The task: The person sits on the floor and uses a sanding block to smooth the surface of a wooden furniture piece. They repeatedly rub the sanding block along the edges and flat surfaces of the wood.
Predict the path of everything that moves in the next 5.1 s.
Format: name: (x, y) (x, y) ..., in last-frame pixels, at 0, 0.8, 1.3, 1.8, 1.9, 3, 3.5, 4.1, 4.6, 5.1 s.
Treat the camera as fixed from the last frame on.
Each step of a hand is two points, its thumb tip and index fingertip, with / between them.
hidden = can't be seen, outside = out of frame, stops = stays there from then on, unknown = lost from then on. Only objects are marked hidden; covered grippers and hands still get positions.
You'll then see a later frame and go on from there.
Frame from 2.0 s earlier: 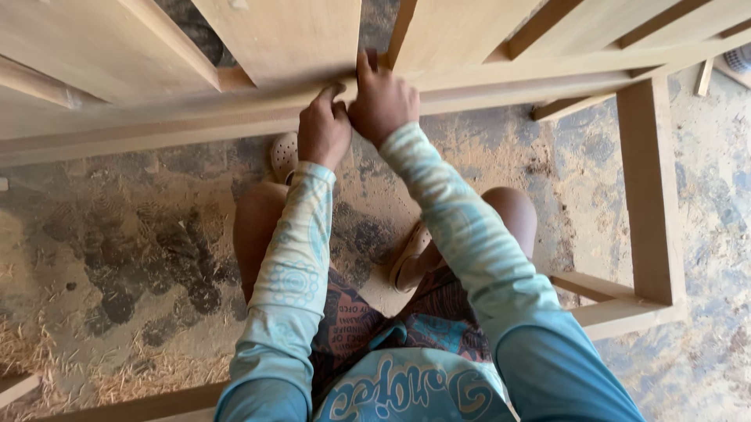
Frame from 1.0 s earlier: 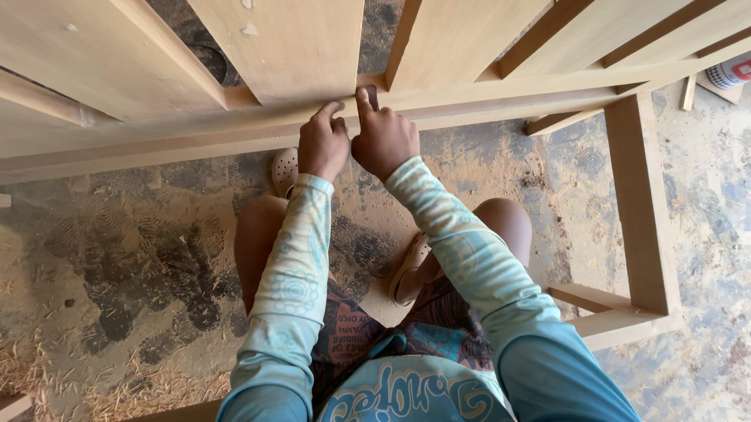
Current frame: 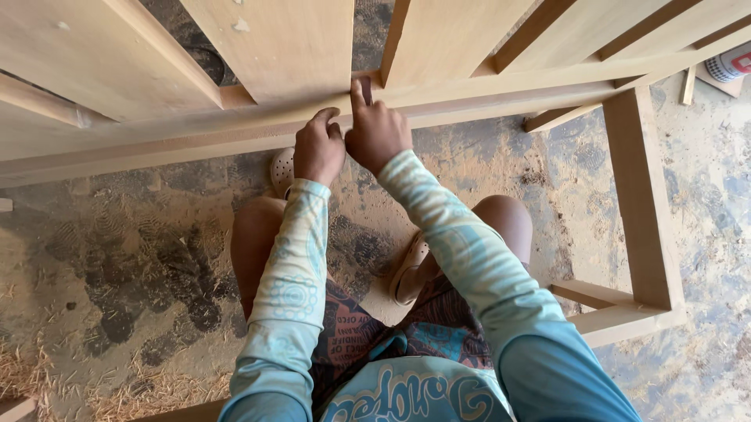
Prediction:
brown sanding block: (365, 91) (377, 145) (408, 161) (388, 97) (383, 100) (372, 107) (370, 91) (371, 88) (371, 106) (372, 100)
left hand: (333, 121)/(334, 109) (332, 122)/(337, 112) (382, 126)/(352, 89) (365, 125)/(351, 116) (361, 124)/(348, 115) (349, 115)/(345, 105) (353, 129)/(354, 131) (350, 126)/(354, 124) (352, 119)/(354, 119) (353, 119)/(357, 120)
right hand: (360, 122)/(360, 69) (384, 157)/(374, 139) (399, 178)/(397, 142) (386, 114)/(398, 85) (380, 116)/(390, 87) (368, 108)/(358, 94) (369, 109)/(359, 100) (368, 113)/(360, 108) (369, 108)/(360, 87) (374, 113)/(366, 87)

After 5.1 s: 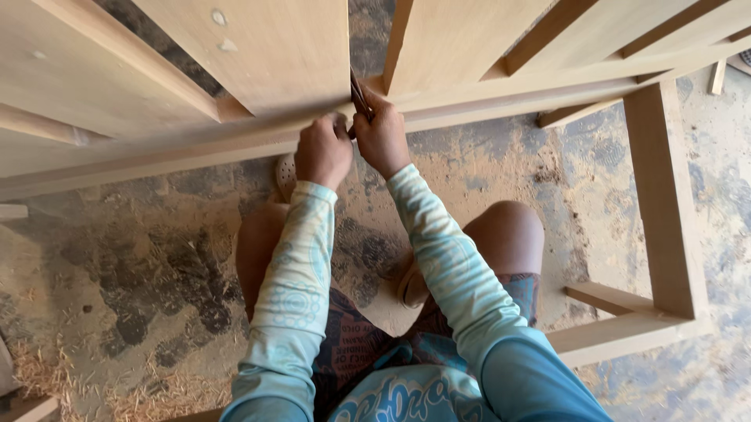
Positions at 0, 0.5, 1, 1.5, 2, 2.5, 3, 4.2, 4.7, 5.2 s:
brown sanding block: (360, 100) (357, 90) (362, 124) (374, 107) (364, 100) (359, 95) (359, 72) (363, 102) (365, 80) (366, 94)
left hand: (340, 120)/(345, 120) (342, 120)/(346, 122) (341, 121)/(343, 118) (343, 120)/(343, 119) (342, 121)/(344, 115) (342, 121)/(342, 114) (343, 123)/(344, 116) (344, 121)/(337, 107) stops
right hand: (363, 112)/(354, 86) (360, 107)/(347, 75) (367, 137)/(356, 117) (374, 126)/(386, 94) (371, 108)/(368, 67) (366, 97)/(355, 73) (365, 99)/(357, 69) (364, 108)/(358, 74) (372, 111)/(362, 78) (362, 115)/(361, 75)

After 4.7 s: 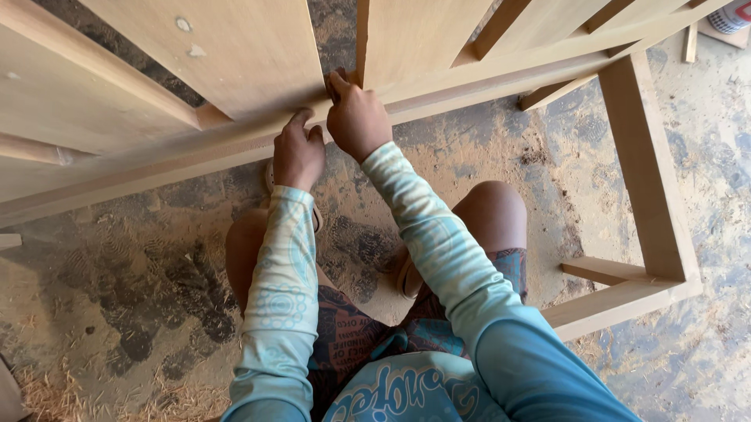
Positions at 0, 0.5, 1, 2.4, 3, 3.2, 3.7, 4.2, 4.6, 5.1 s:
brown sanding block: (334, 86) (337, 100) (336, 84) (339, 111) (327, 80) (336, 105) (327, 82) (332, 100) (365, 136) (334, 105)
left hand: (316, 130)/(308, 115) (315, 130)/(308, 115) (308, 130)/(309, 115) (310, 130)/(311, 117) (311, 132)/(311, 119) (310, 130)/(311, 116) (309, 133)/(309, 119) (306, 133)/(309, 120) (335, 138)/(319, 101) (330, 145)/(322, 141)
right hand: (345, 115)/(331, 85) (335, 121)/(330, 82) (339, 118)/(330, 78) (340, 128)/(331, 95) (333, 112)/(324, 73) (336, 115)/(325, 80) (332, 117)/(323, 80) (338, 121)/(328, 90) (367, 153)/(361, 121) (343, 118)/(341, 79)

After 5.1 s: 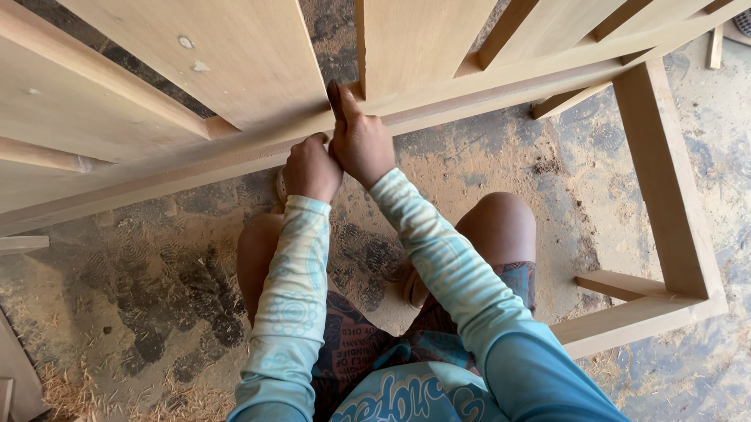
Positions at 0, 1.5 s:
brown sanding block: (336, 102) (377, 155)
left hand: (332, 142)/(325, 138) (318, 129)/(319, 129)
right hand: (344, 115)/(343, 76) (377, 164)/(371, 133)

